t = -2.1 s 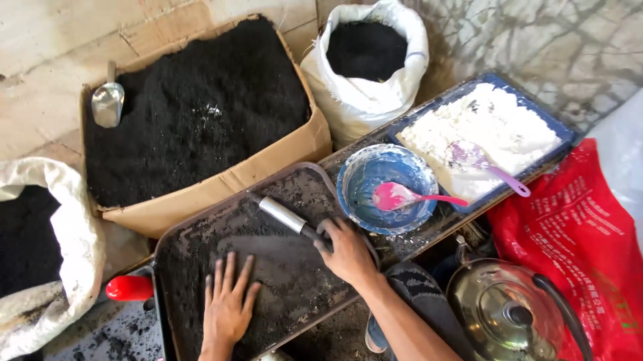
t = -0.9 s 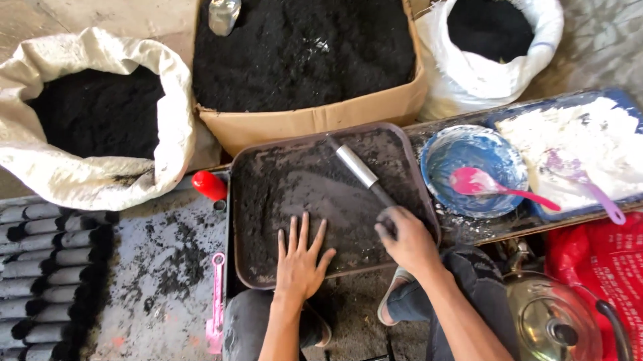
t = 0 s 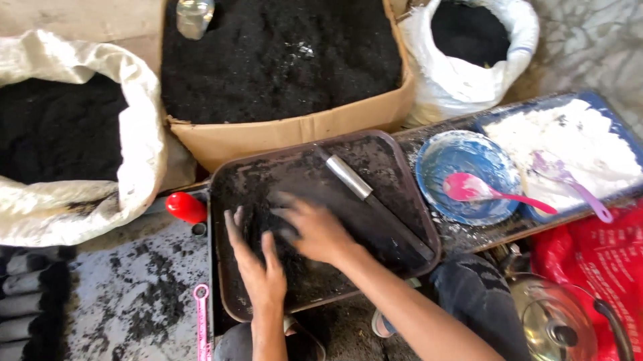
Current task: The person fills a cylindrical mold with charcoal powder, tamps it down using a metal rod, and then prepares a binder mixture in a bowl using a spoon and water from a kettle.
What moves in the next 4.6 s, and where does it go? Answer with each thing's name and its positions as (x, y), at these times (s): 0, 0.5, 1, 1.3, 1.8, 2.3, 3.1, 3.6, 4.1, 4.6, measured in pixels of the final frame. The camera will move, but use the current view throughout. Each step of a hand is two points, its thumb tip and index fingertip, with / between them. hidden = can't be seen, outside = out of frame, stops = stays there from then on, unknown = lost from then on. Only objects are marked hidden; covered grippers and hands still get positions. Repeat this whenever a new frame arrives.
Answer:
dark rod with silver cylindrical mold: (368, 195) (357, 203) (286, 230) (271, 225) (269, 231) stops
round blue bowl: (469, 178) (469, 178) (469, 178) (465, 179) (371, 193) (344, 212) (344, 211) (348, 210) (350, 213) (343, 214)
bright pink plastic spoon: (490, 194) (490, 194) (490, 194) (490, 194) (490, 194) (370, 202) (444, 186) (441, 194) stops
light purple plastic spoon: (569, 180) (569, 180) (569, 180) (569, 180) (569, 180) (569, 180) (569, 180) (569, 180) (571, 189) (618, 180)
left hand: (267, 236)/(229, 214) (281, 234)/(253, 212) (285, 234)/(269, 215) (288, 235)/(277, 218) (289, 235)/(281, 218) (300, 234)/(284, 216) (303, 232)/(295, 216) (308, 236)/(299, 222) (310, 230)/(306, 222) (312, 237)/(298, 225)
right hand: (291, 235)/(278, 207) (363, 232)/(368, 226) (336, 238)/(346, 234) (431, 212)/(446, 195) (378, 247)/(368, 240) (389, 213)/(388, 186) (466, 206)/(466, 201) (456, 214)/(461, 204) (598, 201)/(611, 198) outside

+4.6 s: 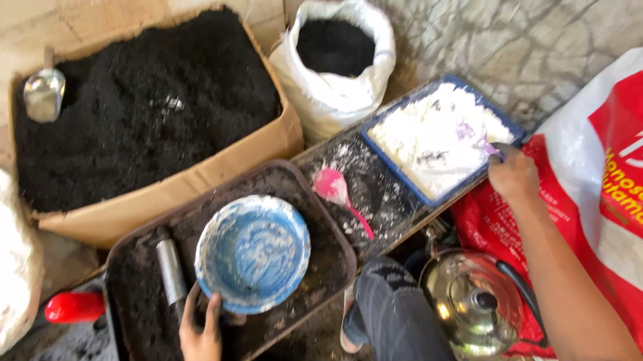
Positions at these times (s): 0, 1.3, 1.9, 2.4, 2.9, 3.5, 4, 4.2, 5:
round blue bowl: (252, 254) (269, 242) (264, 245) (254, 249) (252, 250) (263, 245) stops
light purple plastic spoon: (483, 146) (453, 154) (379, 187) (302, 227) (296, 228) (434, 171) (485, 141) (458, 135) (431, 145)
left hand: (215, 292)/(203, 283) (237, 286)/(218, 270) (230, 286)/(219, 271) (225, 288)/(216, 271) (224, 288)/(216, 270) (229, 287)/(217, 275) stops
right hand: (495, 154)/(494, 144) (467, 164)/(461, 155) (414, 201)/(400, 186) (331, 230)/(316, 218) (322, 233)/(304, 221) (457, 181)/(450, 170) (495, 146)/(490, 138) (462, 138)/(461, 131) (443, 153)/(436, 143)

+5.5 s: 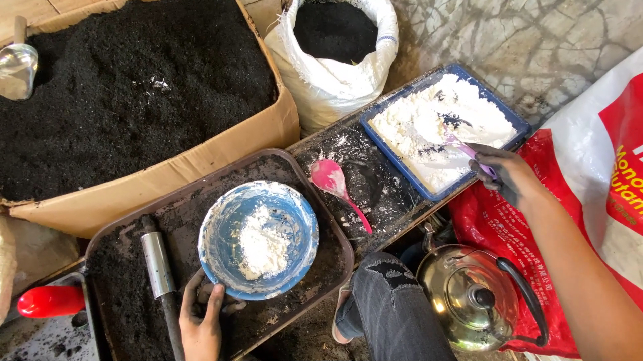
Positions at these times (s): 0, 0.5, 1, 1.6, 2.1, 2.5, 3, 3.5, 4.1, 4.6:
light purple plastic spoon: (455, 143) (324, 205) (297, 225) (294, 235) (411, 165) (440, 156) (418, 156) (414, 157) (447, 151) (360, 196)
right hand: (478, 162)/(468, 147) (371, 211)/(352, 198) (323, 230)/(307, 221) (332, 247)/(299, 227) (431, 179)/(424, 163) (455, 166)/(448, 151) (427, 165)/(423, 154) (428, 166)/(421, 157) (464, 167)/(458, 157) (393, 213)/(378, 197)

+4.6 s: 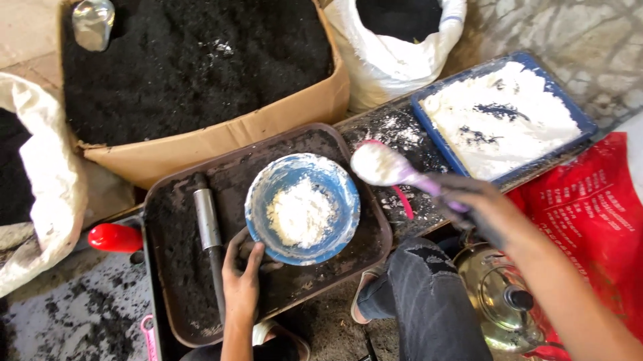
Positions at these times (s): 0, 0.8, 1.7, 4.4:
light purple plastic spoon: (411, 176) (334, 213) (462, 152) hidden
steel kettle with black handle: (501, 297) (501, 297) (501, 297) (498, 215)
left hand: (260, 242)/(254, 227) (257, 241)/(254, 227) (254, 243)/(254, 231) (241, 279)/(246, 250)
right hand: (445, 196)/(429, 179) (369, 230)/(339, 205) (481, 174)/(479, 161) (508, 114)/(486, 78)

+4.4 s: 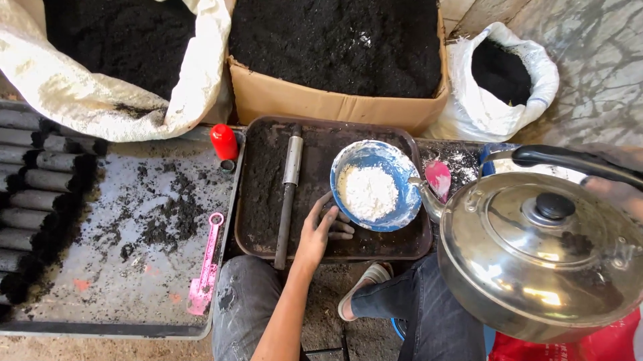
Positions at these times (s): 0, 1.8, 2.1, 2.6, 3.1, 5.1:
steel kettle with black handle: (543, 249) hidden hidden hidden (558, 264) hidden
left hand: (335, 208)/(335, 192) (333, 209)/(333, 195) (343, 218)/(341, 203) (351, 217)/(345, 200) (333, 211)/(329, 188) (317, 208)/(317, 208)

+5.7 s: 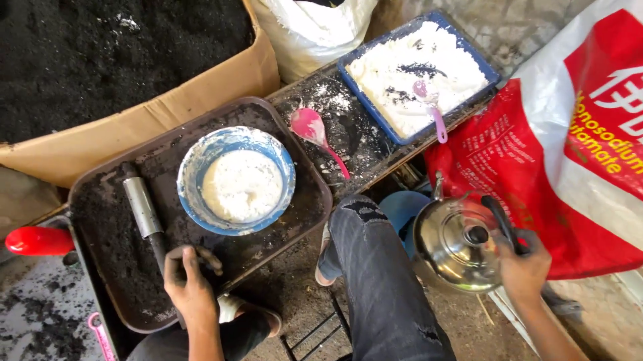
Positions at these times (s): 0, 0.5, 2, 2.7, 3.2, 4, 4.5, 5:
light purple plastic spoon: (432, 106) (432, 106) (422, 70) (392, 85) (387, 91) (405, 83) (265, 159) (302, 122)
steel kettle with black handle: (462, 243) (439, 234) stops
left hand: (187, 248)/(197, 254) (184, 248)/(197, 246) (181, 240)/(197, 234) (183, 239)/(201, 235) (183, 239)/(200, 234) (178, 241)/(194, 234) (164, 246)/(184, 240) (167, 246)/(182, 239)
right hand: (497, 232)/(505, 237) (483, 236)/(484, 251) (431, 80)/(430, 84) (407, 96)/(401, 92) (402, 102)/(398, 98) (432, 106)/(426, 102) (294, 162)/(287, 153) (334, 135)/(326, 135)

